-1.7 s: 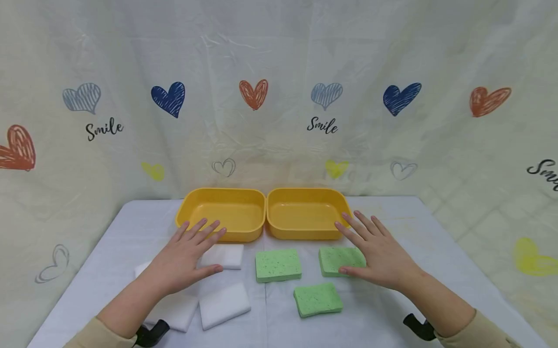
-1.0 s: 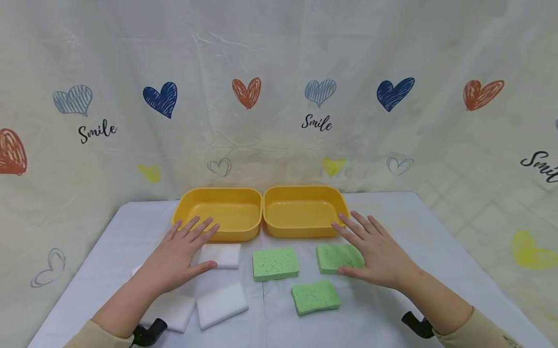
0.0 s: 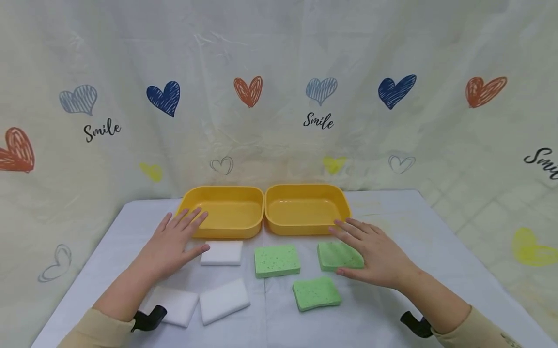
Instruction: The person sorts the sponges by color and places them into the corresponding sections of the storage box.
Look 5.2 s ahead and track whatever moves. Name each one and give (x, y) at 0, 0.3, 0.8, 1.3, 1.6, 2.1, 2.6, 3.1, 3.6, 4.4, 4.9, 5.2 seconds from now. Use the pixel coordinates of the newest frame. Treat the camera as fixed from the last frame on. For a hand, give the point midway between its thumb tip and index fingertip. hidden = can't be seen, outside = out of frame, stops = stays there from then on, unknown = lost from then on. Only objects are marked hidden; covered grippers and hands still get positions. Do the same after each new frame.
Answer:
green sponge: (316, 294) (316, 294) (316, 294) (316, 294) (317, 293) (316, 293) (317, 294) (318, 275) (303, 247) (237, 210) (219, 218) (214, 218)
right hand: (340, 251) (336, 259) (328, 279) (325, 296) (324, 298) (326, 299) (327, 298) (327, 280) (309, 253) (248, 216) (226, 221) (221, 221)

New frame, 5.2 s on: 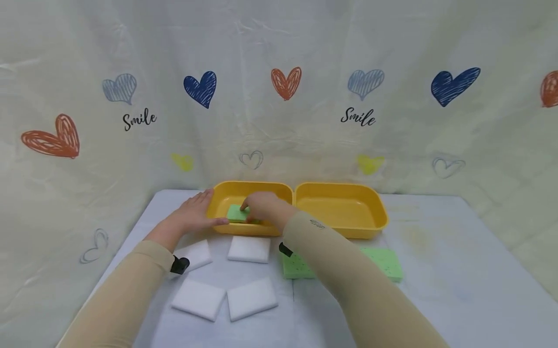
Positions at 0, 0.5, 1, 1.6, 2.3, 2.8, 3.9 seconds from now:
green sponge: (301, 267) (301, 267) (301, 267) (301, 267) (301, 267) (308, 265) (312, 257)
right hand: (250, 217) (244, 213) (254, 211) (293, 222) (329, 258) (327, 269) (329, 263)

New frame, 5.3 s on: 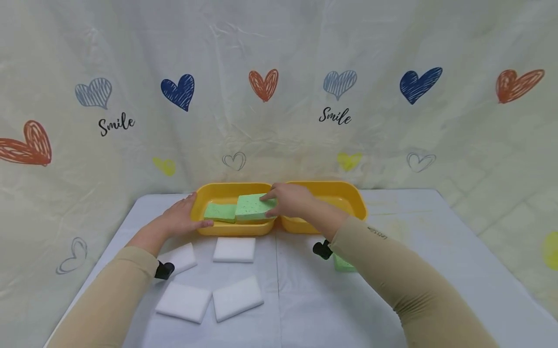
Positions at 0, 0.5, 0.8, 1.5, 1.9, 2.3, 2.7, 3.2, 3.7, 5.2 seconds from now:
green sponge: (344, 265) (344, 265) (344, 265) (344, 265) (344, 265) (344, 265) (344, 265) (344, 265) (355, 255) (298, 213)
right hand: (271, 210) (266, 213) (267, 213) (270, 209) (285, 210) (315, 222) (352, 240) (367, 257) (365, 261) (309, 216)

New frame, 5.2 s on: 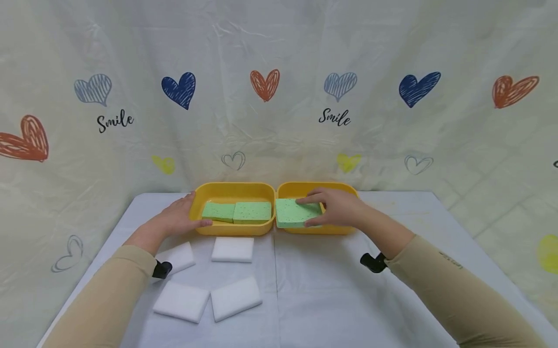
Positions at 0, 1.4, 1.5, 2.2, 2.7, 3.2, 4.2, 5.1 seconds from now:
green sponge: (299, 213) (234, 206) (234, 206) (239, 208) stops
right hand: (308, 216) (241, 208) (241, 208) (250, 202) (279, 204) (333, 210) (361, 204) (358, 206)

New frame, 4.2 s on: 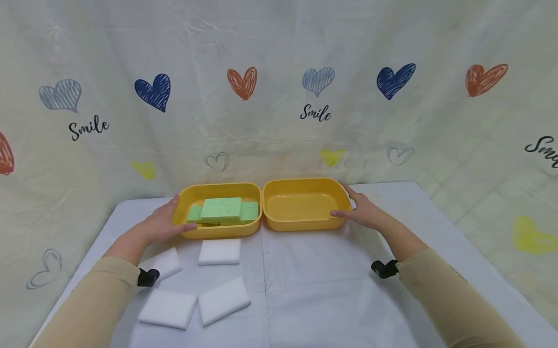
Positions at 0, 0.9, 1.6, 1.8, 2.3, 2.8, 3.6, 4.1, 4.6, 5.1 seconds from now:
white sponge: (224, 301) (224, 301) (224, 301) (224, 301) (224, 301) (226, 297) (245, 254) (274, 211) (290, 201) (288, 210)
left hand: (194, 210) (190, 204) (207, 222) (216, 241) (230, 288) (231, 304) (254, 260) (281, 217) (294, 205) (292, 213)

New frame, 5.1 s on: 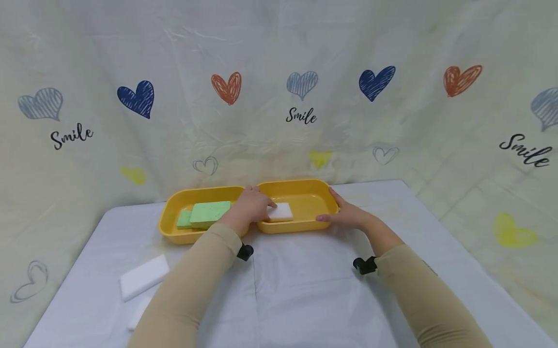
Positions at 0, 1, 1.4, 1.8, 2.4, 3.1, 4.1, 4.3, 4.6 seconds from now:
white sponge: (210, 258) (210, 258) (210, 258) (210, 258) (210, 258) (210, 258) (212, 260) (217, 256) (229, 252)
left hand: (281, 215) (279, 207) (260, 220) (228, 245) (214, 259) (208, 262) (207, 262) (211, 260) (222, 255)

